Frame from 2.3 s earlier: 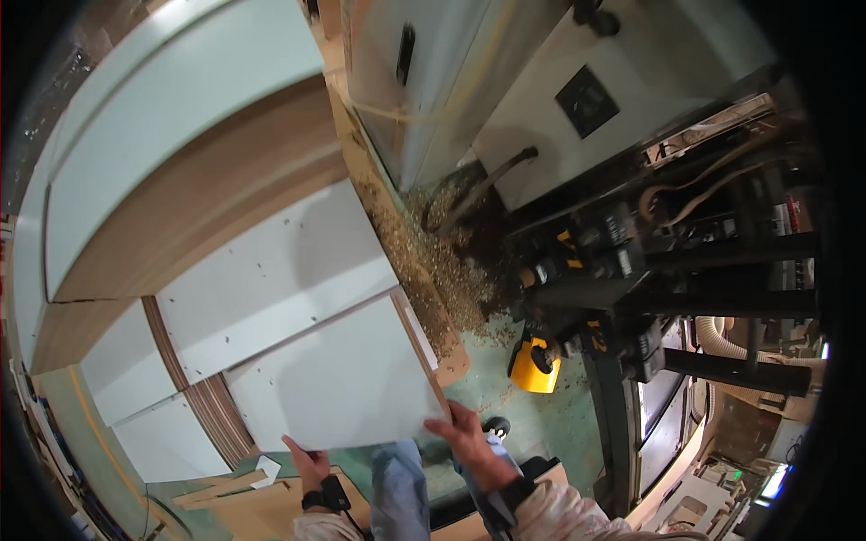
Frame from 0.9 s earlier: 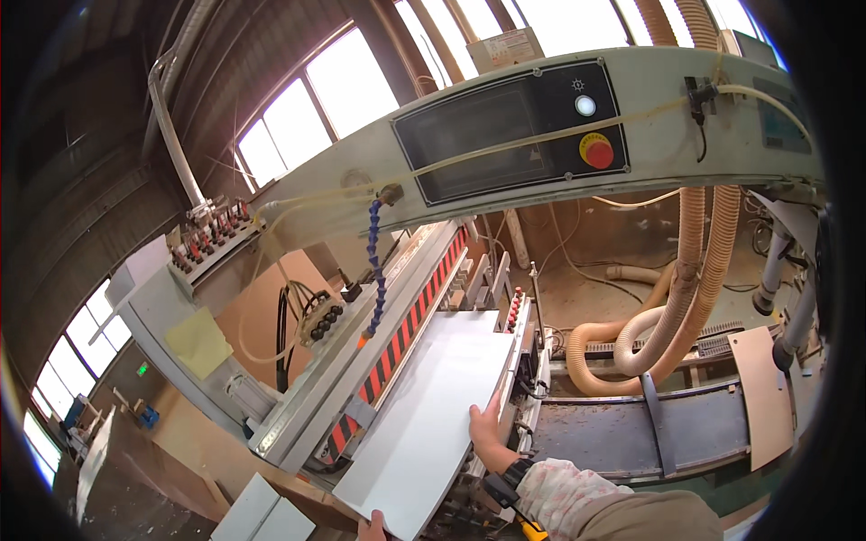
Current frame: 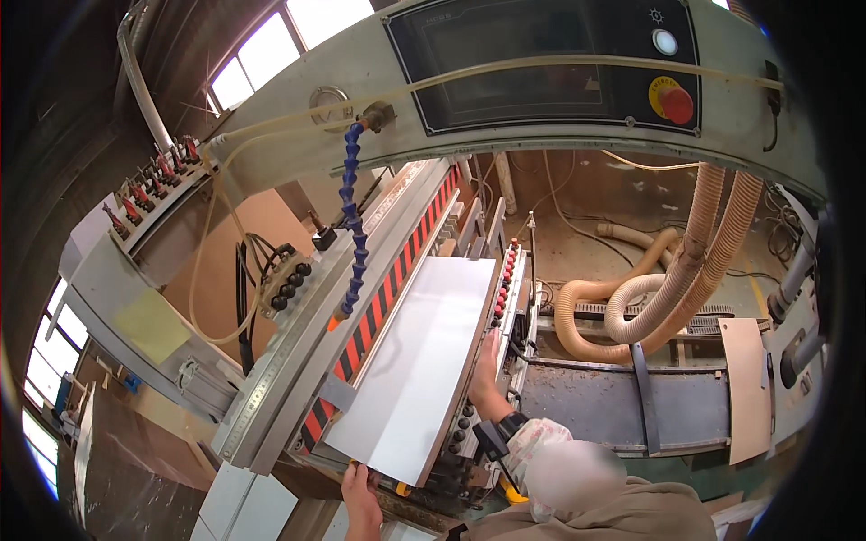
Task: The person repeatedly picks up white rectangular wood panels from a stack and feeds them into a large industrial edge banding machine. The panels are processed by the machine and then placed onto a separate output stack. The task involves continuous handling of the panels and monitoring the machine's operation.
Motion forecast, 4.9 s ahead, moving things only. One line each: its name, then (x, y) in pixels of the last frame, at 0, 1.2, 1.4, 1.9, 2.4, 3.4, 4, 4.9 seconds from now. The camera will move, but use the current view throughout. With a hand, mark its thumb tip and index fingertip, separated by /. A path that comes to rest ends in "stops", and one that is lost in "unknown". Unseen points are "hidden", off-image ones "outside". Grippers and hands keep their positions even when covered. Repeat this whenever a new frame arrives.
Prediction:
white rectangular wood panel: (414, 365) (425, 373) (408, 378) (425, 365) (429, 355) (445, 342) (420, 328) (422, 330)
left hand: (361, 466)/(369, 460) (394, 511)/(404, 510) (402, 524)/(413, 522) (427, 461)/(417, 447) (435, 406)/(420, 398) (447, 380)/(434, 363) (417, 357)/(412, 335) (422, 362)/(426, 363)
right hand: (483, 339)/(491, 333) (505, 341)/(509, 327) (487, 347)/(491, 335) (609, 405)/(602, 409) (649, 416)/(638, 418) (504, 423)/(492, 423) (463, 345)/(444, 354) (448, 343)/(443, 349)

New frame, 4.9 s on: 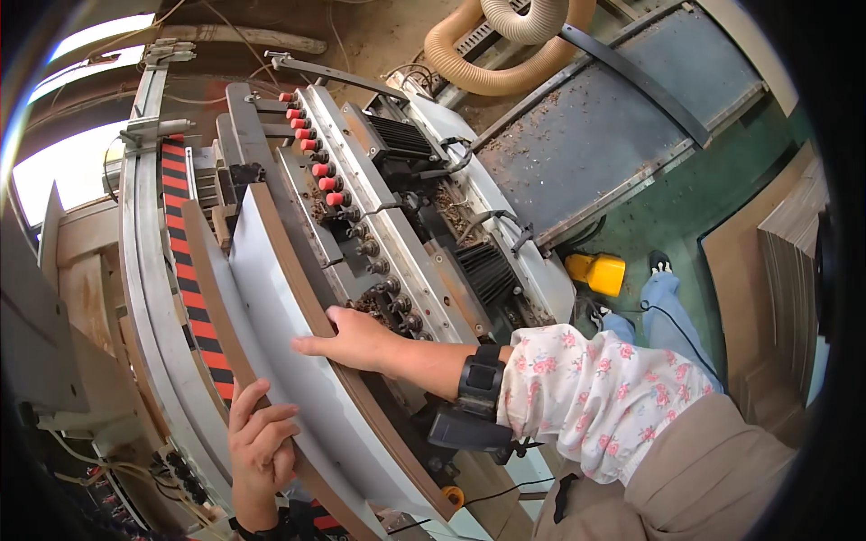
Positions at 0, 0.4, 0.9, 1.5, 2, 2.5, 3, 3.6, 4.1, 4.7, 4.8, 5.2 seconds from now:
white rectangular wood panel: (264, 379) (284, 356) hidden hidden hidden (320, 363) (320, 363) (342, 354) (320, 321) stops
white rectangular wood panel: (327, 349) (334, 343) (757, 290) hidden hidden hidden hidden hidden hidden hidden hidden hidden
left hand: (287, 440)/(291, 433) (332, 407)/(330, 405) (355, 368)/(346, 349) (792, 256)/(779, 254) (803, 252)/(799, 247) (789, 250)/(777, 226) (512, 483)/(505, 474) (424, 468)/(410, 457) (636, 439)/(638, 434) (604, 437)/(607, 429) stops
right hand: (301, 351)/(329, 326) (389, 372)/(388, 343) (761, 337)/(757, 294) (806, 353)/(806, 341) (810, 346)/(798, 340) (805, 321)/(792, 321) (668, 297)/(651, 291) (431, 464)/(412, 421) (604, 416)/(600, 394) (585, 378)/(580, 362) (585, 376)/(579, 362) (587, 372)/(586, 363)

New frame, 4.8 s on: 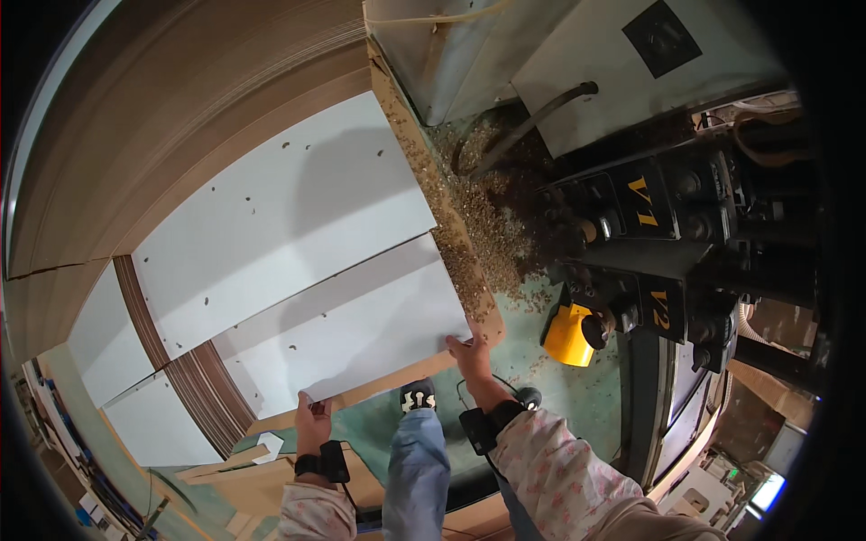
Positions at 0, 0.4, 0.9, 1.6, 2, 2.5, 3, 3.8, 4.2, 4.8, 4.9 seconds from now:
white rectangular wood panel: (349, 329) (351, 335) (394, 395) hidden hidden hidden hidden hidden hidden hidden hidden
left hand: (298, 392)/(310, 390) (301, 400)/(314, 396) (326, 452)/(339, 447) outside unknown
right hand: (447, 338)/(463, 317) (467, 344)/(471, 335) (532, 418)/(532, 399) unknown

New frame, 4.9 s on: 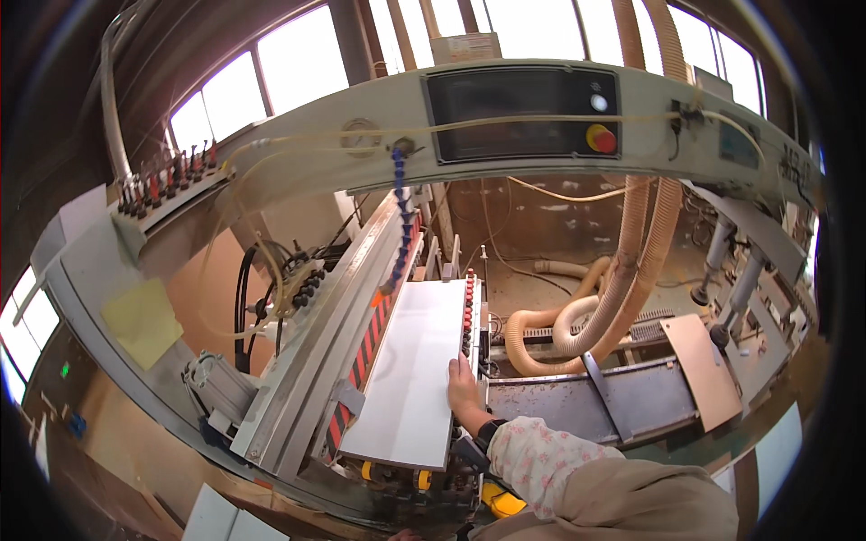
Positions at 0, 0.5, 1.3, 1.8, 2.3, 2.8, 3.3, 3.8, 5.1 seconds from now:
white rectangular wood panel: (409, 372) (401, 364) (401, 364) (400, 360) (387, 342) (390, 341) (385, 331) (392, 341) (391, 340)
left hand: (409, 536)/(411, 530) (456, 513)/(456, 504) (480, 391)/(459, 387) (447, 370)/(432, 366) (431, 351)/(421, 341) (437, 355)/(426, 344) (429, 342)/(422, 328) (439, 354)/(428, 342) (437, 349)/(426, 338)
right hand: (454, 362)/(461, 354) (526, 390)/(519, 397) (613, 394)/(607, 398) (566, 430)/(559, 434) (465, 381)/(454, 386) (438, 344)/(458, 337) (445, 353)/(447, 354) (438, 344)/(440, 351) (447, 340)/(439, 350)

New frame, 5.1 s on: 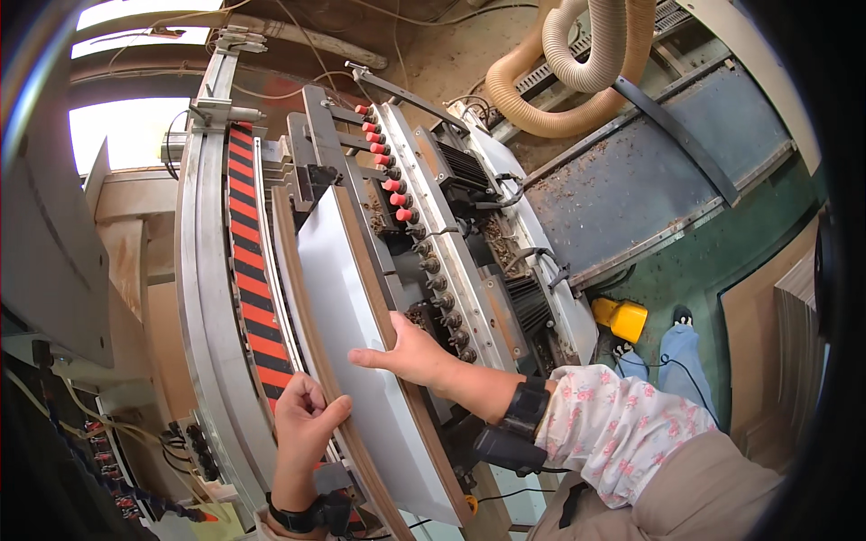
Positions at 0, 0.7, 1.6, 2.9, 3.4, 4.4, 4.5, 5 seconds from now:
white rectangular wood panel: (318, 365) (325, 366) (325, 358) hidden hidden (381, 389) (381, 389) (381, 429)
left hand: (346, 396)/(317, 403) (350, 394)/(319, 403) (365, 388)/(335, 399) (818, 306)/(809, 306) (813, 317)/(807, 315) (462, 504)/(463, 499) (455, 500)/(455, 494) (434, 482)/(428, 462)
right hand: (355, 354)/(382, 319) (350, 360)/(379, 314) (381, 371)/(383, 358) unknown

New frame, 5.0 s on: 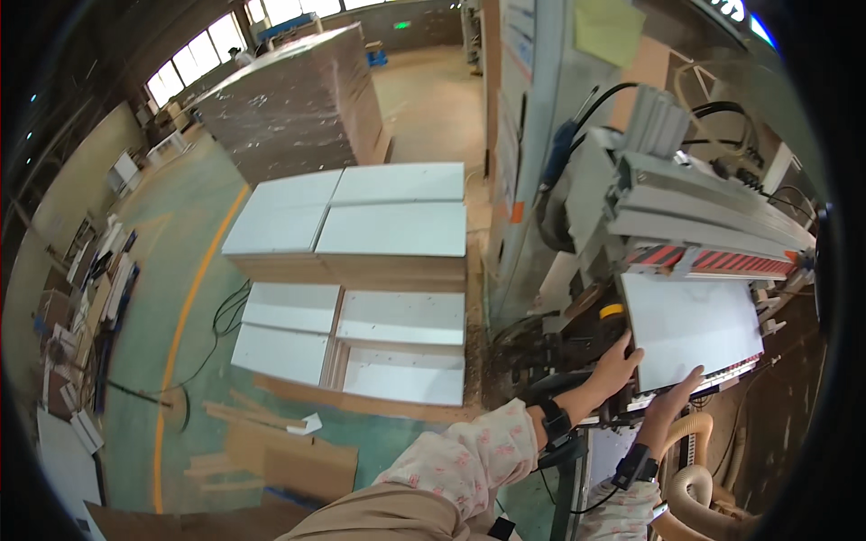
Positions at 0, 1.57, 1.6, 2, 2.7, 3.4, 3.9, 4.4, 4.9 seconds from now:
white rectangular wood panel: (403, 375) (412, 394) (411, 394) (418, 401) (510, 384) (681, 341) (698, 319) (699, 319) (706, 313)
left hand: (642, 351)/(632, 333) (370, 397)/(377, 402) (370, 396)/(377, 401) (363, 410)/(369, 412) (413, 366)/(416, 375) (587, 340)/(581, 348) (612, 324)/(611, 333) (626, 339)/(625, 334) (647, 349)/(640, 329)
right hand: (703, 369)/(698, 369) (458, 411)/(463, 413) (458, 411)/(462, 412) (454, 410)/(456, 410) (601, 453)/(598, 439) (690, 373)/(702, 392) (708, 341)/(717, 365) (728, 362)/(718, 344) (742, 353)/(738, 350)

